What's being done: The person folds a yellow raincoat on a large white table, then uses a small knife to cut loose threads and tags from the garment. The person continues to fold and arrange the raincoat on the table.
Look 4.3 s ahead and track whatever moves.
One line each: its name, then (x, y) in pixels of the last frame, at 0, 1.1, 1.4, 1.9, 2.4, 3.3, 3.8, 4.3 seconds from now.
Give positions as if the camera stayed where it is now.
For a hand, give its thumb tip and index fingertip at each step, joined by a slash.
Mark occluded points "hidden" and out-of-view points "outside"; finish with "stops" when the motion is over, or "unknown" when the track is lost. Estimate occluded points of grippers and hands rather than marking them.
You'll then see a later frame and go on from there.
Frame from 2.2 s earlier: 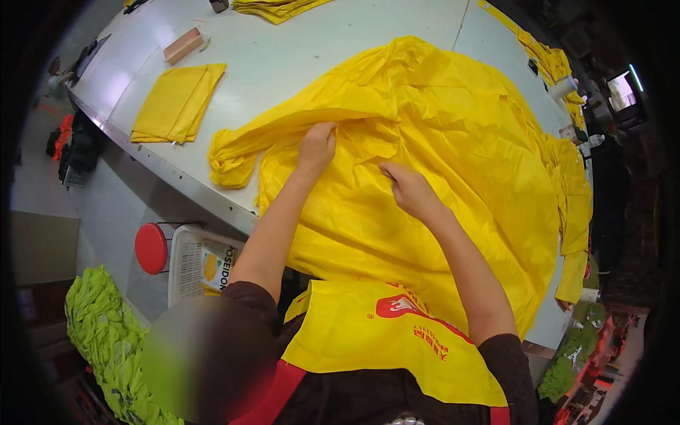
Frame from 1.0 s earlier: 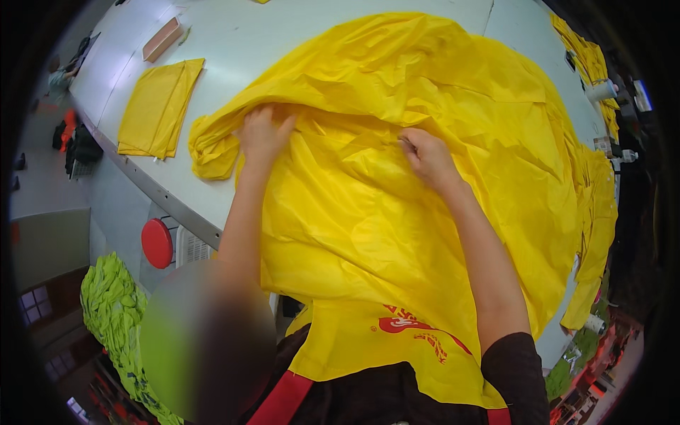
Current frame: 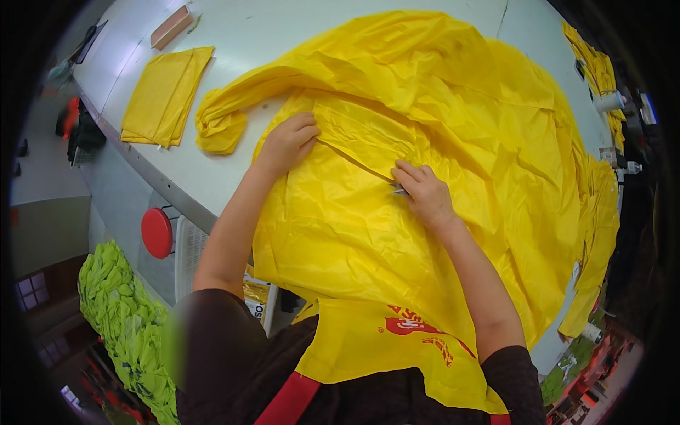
yellow raincoat: (420, 165) (402, 170) (426, 224) (476, 308) (482, 301) (495, 301) (493, 311) (494, 318)
small thread snips: (399, 189) (469, 222) (488, 271) (498, 341) (480, 349) (499, 342) (477, 370) (473, 379)
left hand: (313, 138)/(317, 131) (218, 124)/(218, 132) (325, 194)/(265, 163) (414, 357)/(417, 344) (443, 338)/(454, 315) (455, 350)/(461, 345) (455, 351)/(459, 351) (462, 359)/(465, 355)
right hand: (408, 188)/(401, 174) (455, 224)/(449, 224) (457, 268)/(457, 254) (479, 339)/(471, 332) (461, 351)/(456, 348) (483, 339)/(483, 334) (476, 356)/(483, 358) (469, 363)/(480, 364)

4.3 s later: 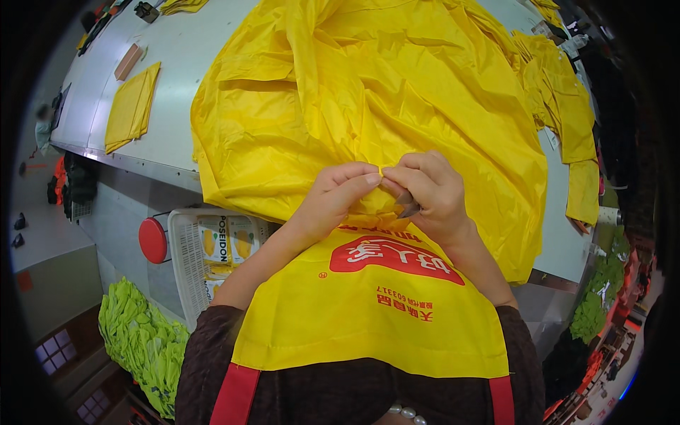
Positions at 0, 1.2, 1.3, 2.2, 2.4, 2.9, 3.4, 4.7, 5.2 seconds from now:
yellow raincoat: (370, 106) (374, 92) (374, 90) (394, 94) (425, 109) (419, 116) (402, 103) (370, 96) (349, 94)
small thread snips: (407, 206) (435, 116) (433, 116) (384, 146) hidden hidden hidden (488, 161) (469, 151)
left hand: (374, 179)/(387, 184) (355, 186)/(369, 133) (360, 167)/(358, 135) (288, 158)/(284, 153) (329, 197)/(327, 180) (217, 116)/(213, 104) (442, 192)/(450, 174) (398, 167)/(408, 143) (404, 114)/(418, 129)
right hand: (388, 182)/(395, 173) (403, 115)/(412, 131) (402, 116)/(407, 130) (388, 153)/(388, 115) (339, 207)/(329, 168) (537, 216)/(542, 217) (442, 255)/(438, 251) (461, 154)/(456, 155) (440, 156)/(443, 144)

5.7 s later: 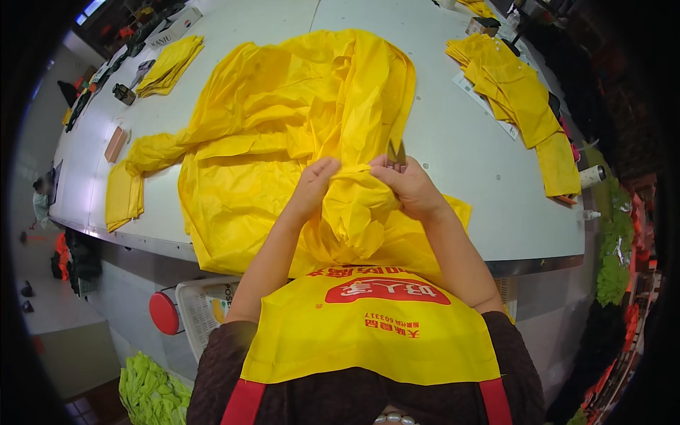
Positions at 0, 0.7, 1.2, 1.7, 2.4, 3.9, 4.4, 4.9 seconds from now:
yellow raincoat: (303, 149) (310, 148) (307, 150) (310, 146) (314, 149) (315, 148) (324, 149) (323, 145)
small thread snips: (395, 154) (405, 179) (420, 181) (402, 208) (441, 192) (432, 175) (443, 121) (396, 150)
left hand: (335, 161)/(344, 159) (341, 184)/(350, 177) (329, 182)/(347, 188) (353, 185)/(369, 198) (363, 190)/(380, 201) (364, 231)/(362, 190) (376, 209)/(375, 201) (309, 228)/(307, 227)
right hand: (373, 165)/(366, 171) (381, 201)/(376, 182) (389, 194)/(391, 177) (383, 199)/(390, 191) (438, 191)/(426, 200) (395, 179)/(411, 181) (397, 126)/(407, 124) (382, 155)/(383, 155)

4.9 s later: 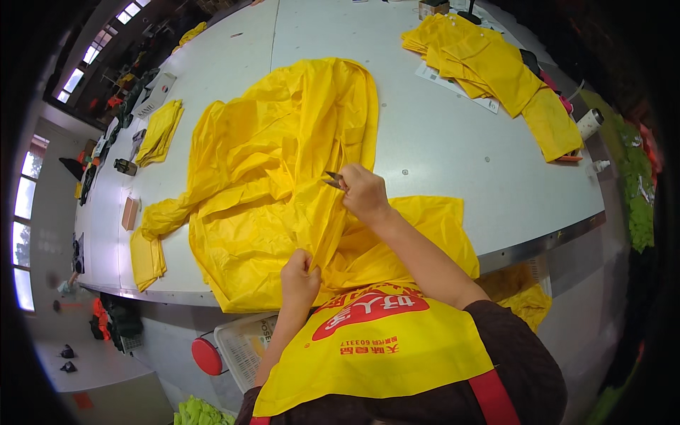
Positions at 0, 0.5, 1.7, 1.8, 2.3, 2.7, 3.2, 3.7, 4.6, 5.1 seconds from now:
yellow raincoat: (292, 186) (297, 188) (326, 189) (321, 187) (332, 180) (326, 182) (321, 187) (304, 193) (264, 319) (294, 421)
small thread snips: (336, 181) (380, 175) hidden hidden (416, 180) (417, 171) (486, 145) (513, 141) stops
left hand: (300, 263)/(297, 264) (278, 235)/(263, 228) (389, 218)/(386, 197) (385, 231)/(379, 207) (350, 209)/(349, 207) (351, 222)/(352, 217) (345, 205)/(339, 204) (344, 203)/(336, 202) outside outside
right hand: (345, 181)/(345, 180) (376, 183)/(385, 184) (412, 154)/(407, 148) (419, 148)/(415, 144) (420, 182)/(414, 179) (415, 177)/(415, 173) (479, 151)/(483, 142) (393, 209)/(392, 182) (272, 299)/(278, 282) (362, 421)/(355, 400)

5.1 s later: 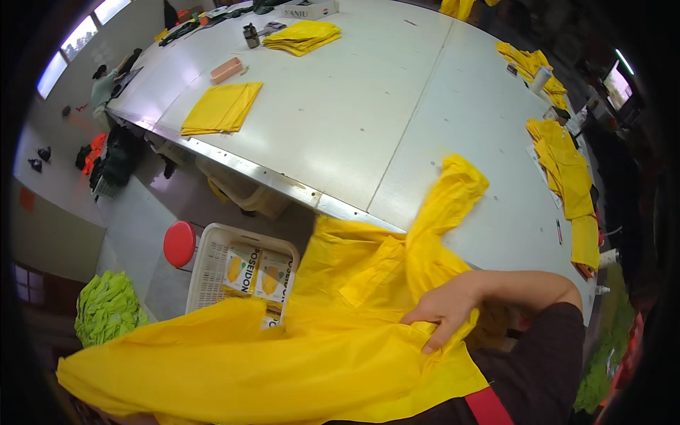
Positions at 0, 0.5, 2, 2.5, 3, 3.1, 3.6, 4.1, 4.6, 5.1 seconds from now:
yellow raincoat: (329, 335) (450, 112) (424, 144) (434, 139) (432, 144) (433, 146) (437, 152) (437, 151) stops
left hand: (216, 351)/(210, 350) (209, 13)/(210, 12) (378, 192)/(374, 168) (376, 150)/(375, 149) (375, 145)/(374, 158) (375, 152)/(371, 158) (396, 159)/(398, 165) (427, 180)/(426, 183) (436, 179)/(436, 183) (436, 177)/(437, 179)
right hand: (427, 350)/(411, 334) (578, 85)/(564, 66) (484, 196)/(491, 181) (551, 149)/(560, 146) (405, 136)/(398, 139) (414, 132)/(410, 133) (434, 179)/(436, 175) (455, 180)/(454, 180) (442, 188)/(448, 177) (439, 188)/(443, 173)

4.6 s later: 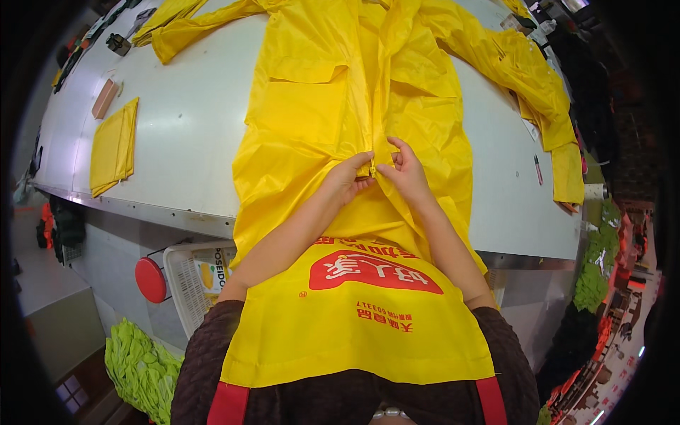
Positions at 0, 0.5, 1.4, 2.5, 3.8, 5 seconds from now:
yellow raincoat: (356, 122) (355, 120) (358, 120) (357, 123) (362, 124) (338, 91)
left hand: (370, 154)/(372, 156) (369, 153)/(371, 153) (372, 149)/(373, 153) (361, 156)/(364, 156) (362, 165)/(364, 166) (293, 192)/(285, 197)
right hand: (380, 166)/(387, 144) (376, 173)/(376, 152) (363, 196)/(359, 201) (381, 166)/(377, 165) (377, 180)/(384, 174) (502, 97)/(499, 91)

